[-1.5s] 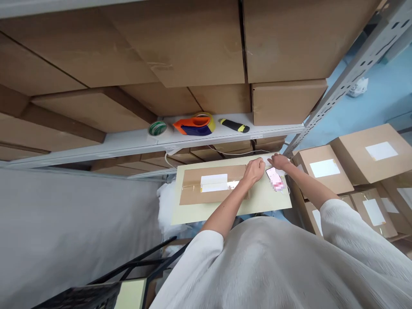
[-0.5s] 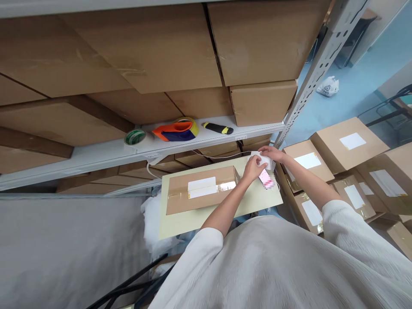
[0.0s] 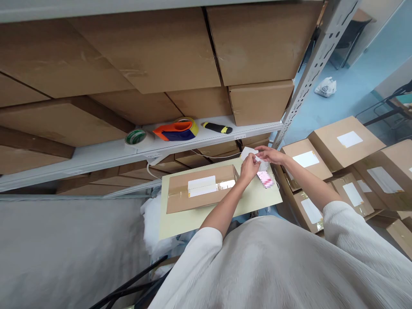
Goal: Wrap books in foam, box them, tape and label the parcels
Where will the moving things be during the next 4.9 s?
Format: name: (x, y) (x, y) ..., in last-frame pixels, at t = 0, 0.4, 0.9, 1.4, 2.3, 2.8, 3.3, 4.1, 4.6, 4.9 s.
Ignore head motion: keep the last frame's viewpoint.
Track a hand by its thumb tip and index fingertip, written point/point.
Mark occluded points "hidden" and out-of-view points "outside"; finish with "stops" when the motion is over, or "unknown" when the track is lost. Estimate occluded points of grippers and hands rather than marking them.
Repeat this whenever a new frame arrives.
white shipping label: (251, 156) (261, 161) (261, 162) (261, 162) (261, 163) (260, 163) (259, 161) (241, 158) (225, 161) (223, 165)
left hand: (259, 163)/(256, 159) (257, 161)/(258, 161) (258, 161)/(257, 162) (257, 160)/(257, 162) (257, 159)/(257, 161) (259, 158)/(256, 161) (258, 159)/(255, 161) (230, 154)/(228, 151) (217, 159)/(213, 156) (212, 163)/(208, 160)
right hand: (260, 157)/(255, 151) (259, 162)/(256, 155) (258, 161)/(256, 154) (257, 162)/(255, 153) (259, 162)/(256, 152) (257, 162)/(256, 151) (260, 162)/(259, 152) (269, 155)/(268, 152) (270, 156)/(266, 154) (245, 167)/(242, 161)

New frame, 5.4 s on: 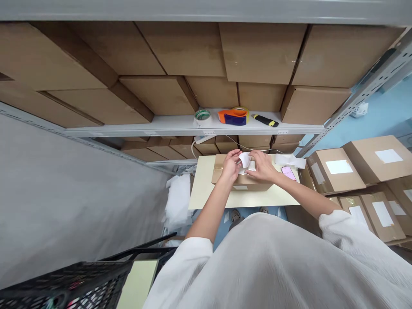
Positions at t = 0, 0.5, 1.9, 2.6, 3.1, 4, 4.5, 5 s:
white shipping label: (245, 160) (234, 168) (242, 169) (243, 169) (242, 169) (244, 170) stops
left hand: (240, 156)/(238, 151) (227, 165)/(226, 158) (232, 167)/(230, 162) (232, 170)/(233, 164) (232, 170)/(234, 164) (230, 174)/(236, 171) (230, 183)/(234, 175) (220, 181)/(217, 169)
right hand: (246, 171)/(246, 155) (240, 168)/(236, 168) (253, 164)/(252, 162) (254, 167)/(252, 162) (254, 168)/(251, 160) (262, 167)/(258, 164) (260, 179)/(260, 169) (266, 183)/(272, 171)

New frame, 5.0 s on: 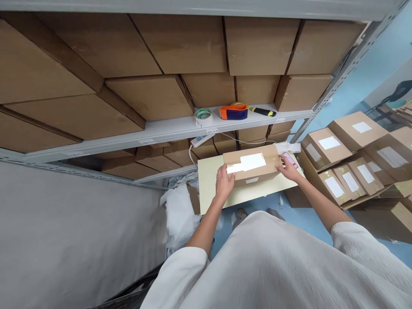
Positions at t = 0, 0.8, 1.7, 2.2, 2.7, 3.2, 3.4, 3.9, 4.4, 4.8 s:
long taped cardboard box: (252, 165) (274, 180) (370, 201) (397, 191) (402, 171) (393, 163) stops
white shipping label: (253, 160) (277, 168) (377, 192) (403, 184) (408, 169) (403, 160) (403, 160) (407, 160) (405, 159) (411, 159)
left hand: (233, 173)/(227, 163) (248, 173)/(244, 162) (343, 188)/(344, 171) (367, 175)/(373, 163) (369, 156)/(382, 152) (369, 148)/(378, 147) (372, 148)/(378, 147) (372, 151)/(383, 149) (368, 152)/(381, 149) (365, 155)/(378, 150)
right hand: (276, 166)/(277, 155) (302, 180)/(302, 170) outside outside outside outside outside (411, 188)/outside (403, 187)/outside (401, 186)/(409, 185)

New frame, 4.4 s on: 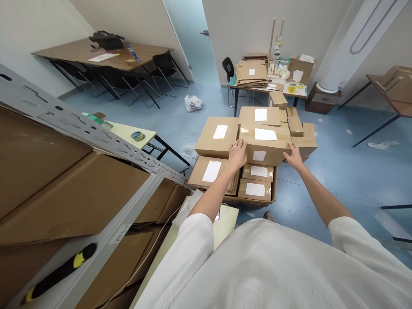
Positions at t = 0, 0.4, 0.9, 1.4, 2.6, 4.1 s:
left hand: (243, 154)/(247, 142) (244, 160)/(247, 146) (231, 175)/(231, 160) (230, 213)/(222, 199) unknown
right hand: (283, 152)/(286, 143) (281, 157)/(283, 149) (264, 166)/(261, 162) (248, 189)/(242, 187) outside unknown

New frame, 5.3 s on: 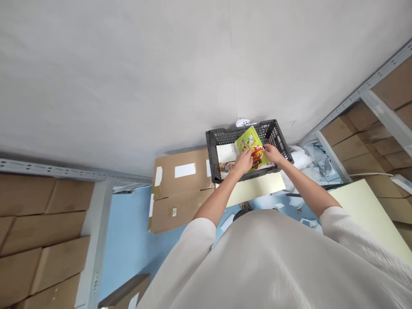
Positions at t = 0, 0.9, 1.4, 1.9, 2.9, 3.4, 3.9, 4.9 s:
yellow-green picture book: (252, 148) (370, 183) (371, 206) (366, 211) (358, 208) (359, 211) stops
left hand: (251, 157)/(255, 153) (343, 189)/(351, 182) (353, 201)/(360, 201) (349, 203)/(351, 203) (336, 213)/(339, 211) (337, 204)/(341, 200) (338, 208)/(341, 207) (334, 209)/(336, 206)
right hand: (261, 151)/(260, 150) (361, 187)/(355, 184) (368, 215)/(364, 214) (367, 229)/(368, 225) (350, 225)/(352, 217) (342, 226)/(344, 219) unknown

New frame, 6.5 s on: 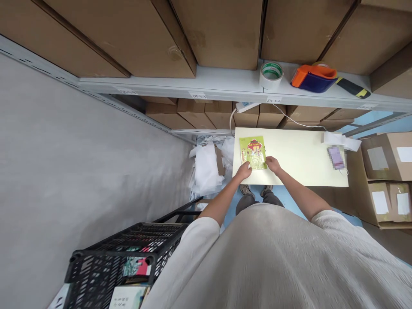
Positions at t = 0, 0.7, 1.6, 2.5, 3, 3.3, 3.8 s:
yellow-green picture book: (253, 153) (256, 150) (257, 149) (248, 144) stops
left hand: (251, 168)/(250, 161) (255, 160)/(257, 159) (256, 172)/(256, 165) (243, 171)/(244, 160) (241, 168)/(244, 160) (253, 161)/(257, 156) (275, 158)/(276, 152)
right hand: (265, 162)/(265, 159) (263, 155)/(266, 155) (270, 168)/(266, 163) (256, 173)/(254, 162) (263, 171)/(260, 164) (299, 160)/(297, 152) (355, 110)/(355, 97)

